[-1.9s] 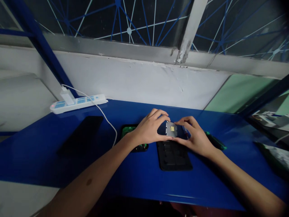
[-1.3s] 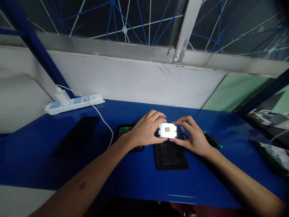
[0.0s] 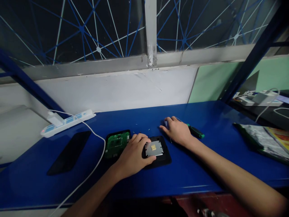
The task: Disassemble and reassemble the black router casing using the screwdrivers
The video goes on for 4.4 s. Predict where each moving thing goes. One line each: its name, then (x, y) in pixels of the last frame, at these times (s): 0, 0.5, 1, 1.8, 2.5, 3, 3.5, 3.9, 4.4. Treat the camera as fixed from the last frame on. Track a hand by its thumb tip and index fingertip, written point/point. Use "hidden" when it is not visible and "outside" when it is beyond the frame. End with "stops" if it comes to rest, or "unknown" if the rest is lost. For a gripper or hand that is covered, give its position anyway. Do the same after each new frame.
silver metal plate with yellow pad: (154, 148) (155, 150) (158, 154) (158, 154) (154, 150) stops
screwdriver with clear and red handle: (167, 126) (164, 119) (158, 121) (154, 122) (163, 125) (163, 127) stops
left hand: (153, 157)/(151, 146) (153, 159)/(153, 144) (162, 178)/(156, 148) (162, 177)/(153, 148) (162, 158)/(155, 142) (162, 159)/(156, 144) (162, 159)/(156, 146) stops
right hand: (162, 126)/(166, 122) (165, 119)/(164, 110) (162, 119)/(167, 111) (158, 121)/(164, 113) (165, 120)/(166, 111) (165, 120)/(165, 112) stops

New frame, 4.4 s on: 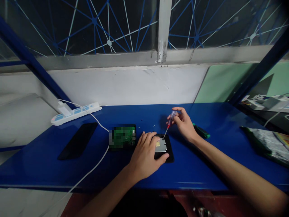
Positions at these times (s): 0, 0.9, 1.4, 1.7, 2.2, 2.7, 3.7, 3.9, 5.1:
left hand: (166, 155)/(162, 142) (166, 155)/(164, 141) (166, 153)/(164, 142) (166, 154)/(164, 142) (168, 154)/(163, 141) (165, 165)/(155, 137) (164, 168)/(157, 140) stops
right hand: (173, 117)/(173, 110) (173, 116)/(174, 110) (173, 116)/(174, 109) (172, 117)/(173, 109) (167, 125)/(167, 111) (163, 127)/(165, 114) (171, 123)/(167, 109) (167, 123)/(165, 112) (167, 122)/(165, 113)

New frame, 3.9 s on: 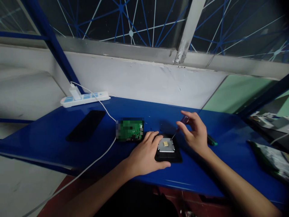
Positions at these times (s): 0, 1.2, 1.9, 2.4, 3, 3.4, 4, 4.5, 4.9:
right hand: (179, 123)/(180, 111) (180, 122)/(180, 113) (184, 122)/(181, 110) (177, 123)/(180, 111) (179, 121)/(179, 111) (183, 122)/(185, 105) (181, 122)/(182, 108) (184, 120)/(181, 106) (180, 120)/(177, 112)

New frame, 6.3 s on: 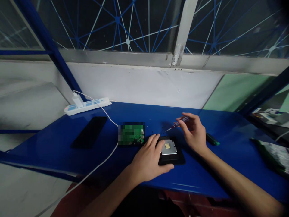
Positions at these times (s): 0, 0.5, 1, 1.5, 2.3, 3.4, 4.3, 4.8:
screwdriver with clear and red handle: (176, 125) (185, 132) (188, 135) (186, 136) (186, 136) (188, 136) (188, 138) (188, 139)
left hand: (172, 168)/(165, 143) (169, 163)/(167, 145) (173, 159)/(172, 149) (174, 161)/(172, 151) (175, 162)/(172, 151) (176, 162)/(174, 152) stops
right hand: (180, 121)/(183, 114) (192, 123)/(194, 119) (193, 124)/(194, 121) (191, 125)/(190, 121) (190, 125)/(189, 122) (193, 125)/(193, 120) (193, 129)/(194, 122) (192, 130)/(193, 122)

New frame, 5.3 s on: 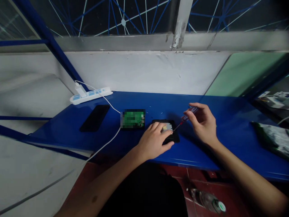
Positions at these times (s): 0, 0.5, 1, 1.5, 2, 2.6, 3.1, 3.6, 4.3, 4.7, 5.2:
screwdriver with clear and red handle: (183, 121) (182, 120) (175, 113) (180, 117) (180, 119) (179, 120) (181, 123) (180, 123) (184, 127) stops
left hand: (173, 143)/(172, 134) (173, 143)/(172, 134) (173, 142)/(171, 134) (173, 142)/(167, 129) (167, 139)/(162, 126) (169, 141)/(158, 122) (168, 142)/(160, 124) (170, 145)/(161, 124) (169, 145)/(161, 125) (167, 146)/(161, 124) (166, 144)/(161, 123)
right hand: (188, 113)/(190, 106) (188, 113)/(188, 102) (175, 117)/(174, 103) (184, 115)/(182, 104) (181, 113)/(177, 101) (179, 114)/(179, 98) (183, 117)/(182, 101) (183, 117)/(182, 101) (179, 122)/(181, 111) (182, 121)/(188, 105) (182, 122)/(186, 106)

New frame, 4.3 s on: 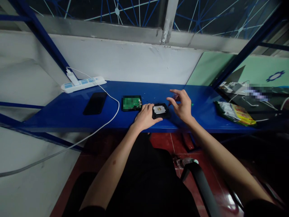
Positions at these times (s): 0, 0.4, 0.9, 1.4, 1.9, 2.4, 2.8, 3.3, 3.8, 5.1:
screwdriver with clear and red handle: (172, 101) (172, 102) (172, 102) (171, 101) (171, 102) (173, 99) (171, 99) (172, 98) (159, 86) (164, 100)
right hand: (169, 98)/(170, 91) (171, 97)/(174, 87) (171, 99)/(174, 87) (172, 98)/(173, 87) (174, 98)/(171, 89) (170, 98)/(168, 91) (170, 100)/(170, 93) (168, 99)/(170, 93) (162, 84)/(165, 78) (169, 94)/(172, 92)

